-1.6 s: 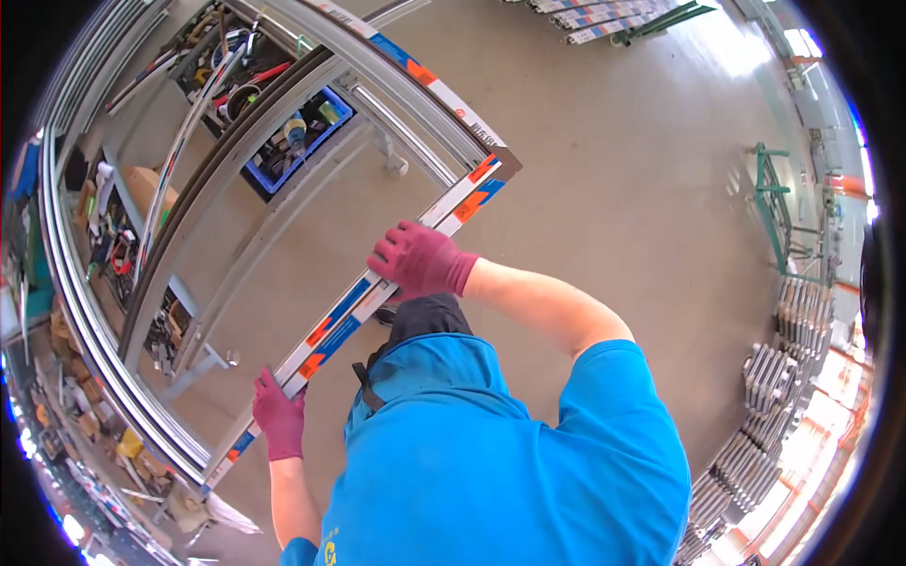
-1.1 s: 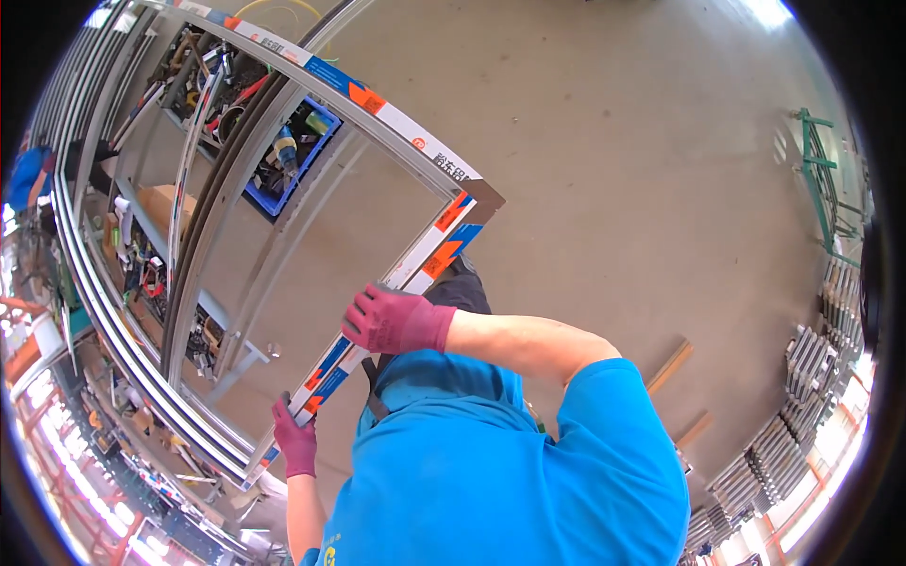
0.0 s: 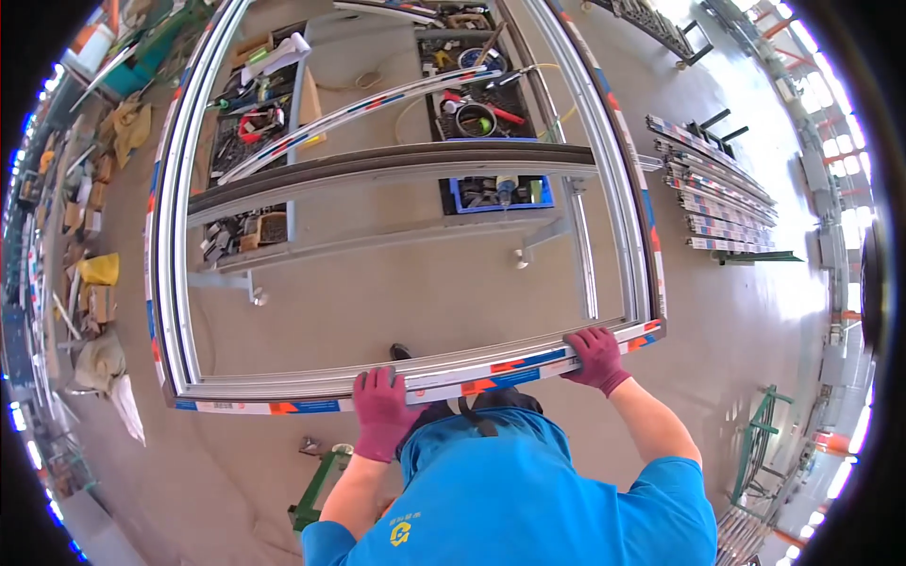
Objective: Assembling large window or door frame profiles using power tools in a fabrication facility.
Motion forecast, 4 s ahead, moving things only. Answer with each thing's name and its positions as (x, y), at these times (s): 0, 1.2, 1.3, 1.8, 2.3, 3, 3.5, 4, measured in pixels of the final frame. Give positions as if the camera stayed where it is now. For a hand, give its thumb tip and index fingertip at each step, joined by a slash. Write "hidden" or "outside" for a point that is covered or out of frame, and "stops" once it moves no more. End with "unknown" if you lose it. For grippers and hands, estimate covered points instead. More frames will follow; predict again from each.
left hand: (425, 402)/(399, 378) (637, 195)/(618, 160) (629, 168)/(607, 136) (608, 134)/(580, 120) (605, 140)/(589, 134) (627, 159)/(613, 161) (635, 164)/(619, 171) (633, 151)/(620, 174)
right hand: (563, 373)/(568, 340) (711, 290)/(713, 275) (716, 278)/(717, 264) (678, 150)/(672, 140) (611, 34)/(601, 25) (470, 47)/(462, 45) stops

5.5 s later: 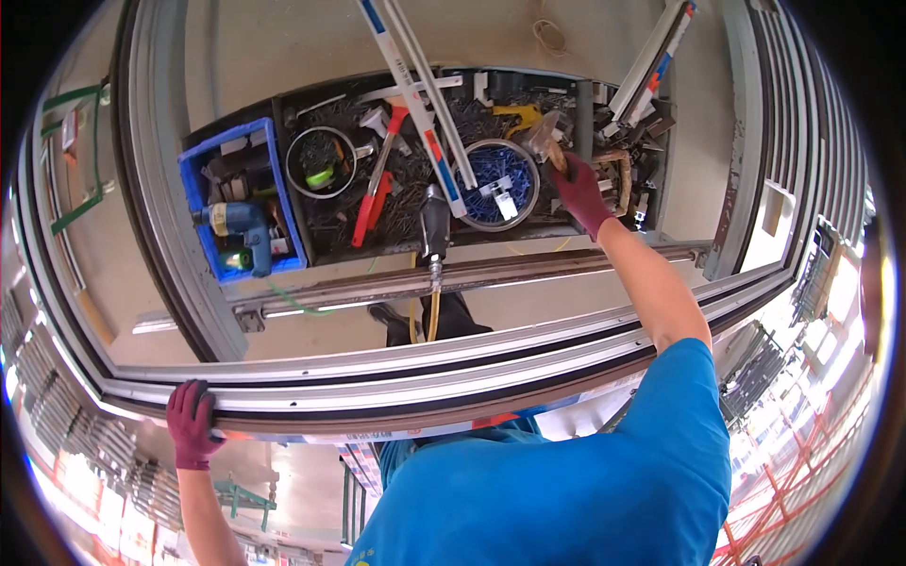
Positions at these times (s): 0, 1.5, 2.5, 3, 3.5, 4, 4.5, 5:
wooden-handled hammer: (555, 153) (536, 181) hidden hidden hidden hidden hidden hidden
yellow-faced mallet with steel shaft: hidden hidden hidden hidden hidden hidden (27, 248) (33, 227)
left hand: (228, 419)/(208, 396) (225, 417)/(204, 391) (245, 393)/(221, 369) (274, 440)/(243, 440) (167, 427)/(151, 415) (138, 419)/(135, 414) (30, 262)/(27, 259) (39, 234)/(42, 232)
right hand: (550, 171)/(555, 159) (526, 195)/(534, 191) (538, 178)/(550, 166) (556, 208)/(578, 183) (478, 264)/(506, 256) (256, 299)/(315, 291) (22, 268)/(22, 253) (38, 234)/(41, 223)

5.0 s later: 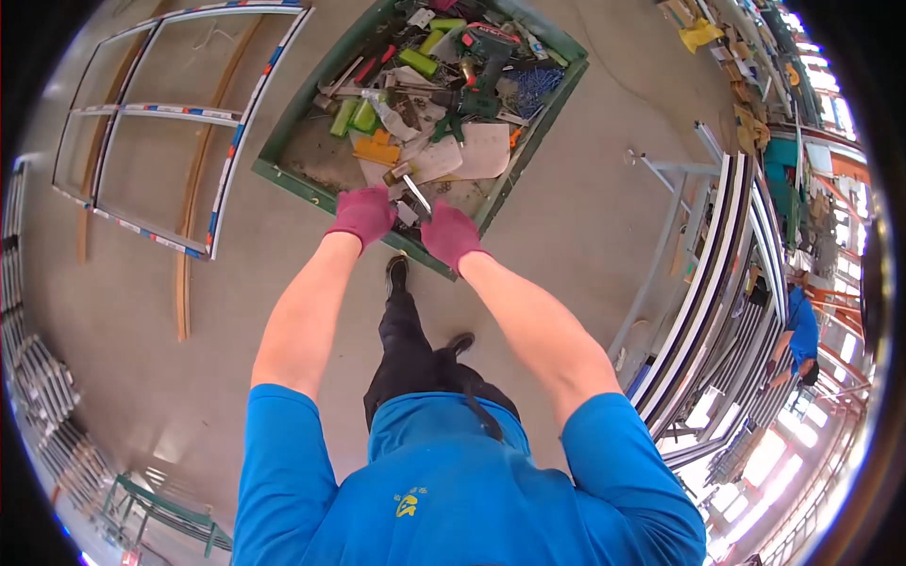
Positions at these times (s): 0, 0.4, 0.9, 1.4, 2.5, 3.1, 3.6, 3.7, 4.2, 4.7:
yellow-faced mallet with steel shaft: (416, 194) (576, 260) (733, 356) (728, 355) (683, 393) (687, 362) (688, 362) (688, 367) (674, 353) (677, 351)
left hand: (396, 210)/(381, 202) (408, 228)/(396, 210) (404, 222)/(387, 208) (567, 177)/(545, 136) (691, 347)/(684, 333) (688, 344)/(683, 326) stops
right hand: (427, 225)/(440, 217) (574, 313)/(582, 301) (726, 375)/(729, 371) (729, 368)/(728, 363) (679, 404)/(671, 403) (683, 380)/(675, 380) (686, 381)/(676, 382) (687, 382)/(677, 382) (672, 372)/(664, 372) (676, 373)/(666, 374)

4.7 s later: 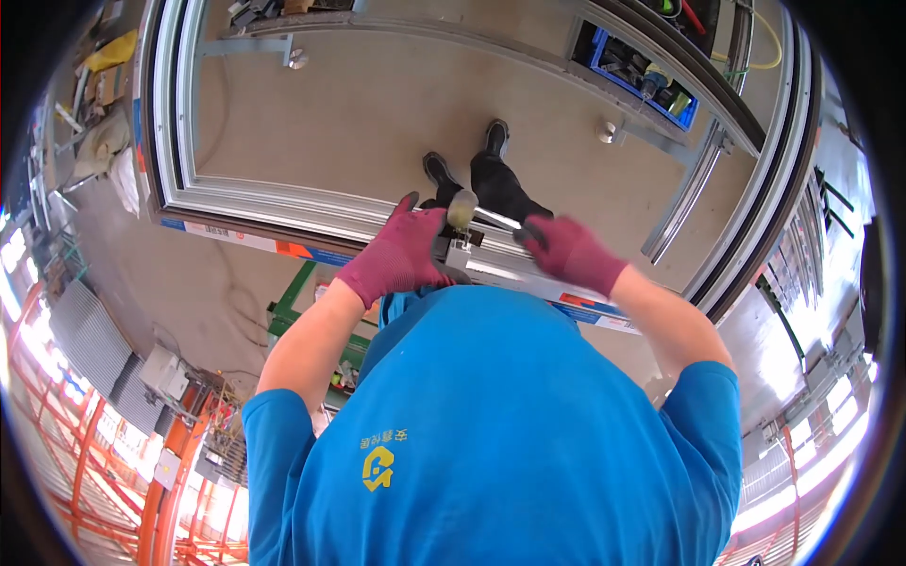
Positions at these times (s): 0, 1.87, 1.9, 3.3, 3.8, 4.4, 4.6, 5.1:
yellow-faced mallet with steel shaft: (493, 218) (401, 386) (410, 382) hidden hidden hidden hidden hidden
blue power drill with taped body: (654, 81) (654, 81) (654, 81) outside (460, 199) (534, 132) (556, 158) (550, 178)
left hand: (451, 284)/(448, 215) (376, 372)/(364, 372) (370, 368)/(357, 368) (485, 250)/(436, 209) (400, 262)/(343, 240) (291, 235)/(256, 225) (281, 214)/(268, 214) (270, 220)/(270, 222)
right hand: (533, 229)/(538, 228) (656, 178)/(659, 168) (666, 174)/(670, 165) unknown

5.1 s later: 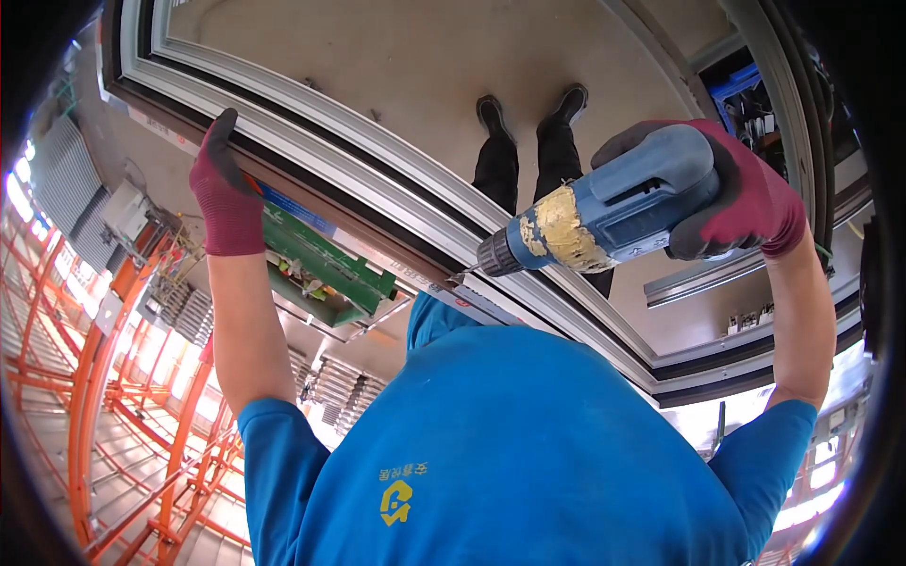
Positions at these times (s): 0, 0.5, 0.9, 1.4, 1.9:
blue power drill with taped body: (616, 205) (615, 199) (606, 193) (604, 199) (590, 205)
right hand: (688, 250)/(635, 161) (685, 231)/(644, 133) (679, 211)/(641, 122) (677, 232)/(631, 120) (660, 254)/(611, 130)

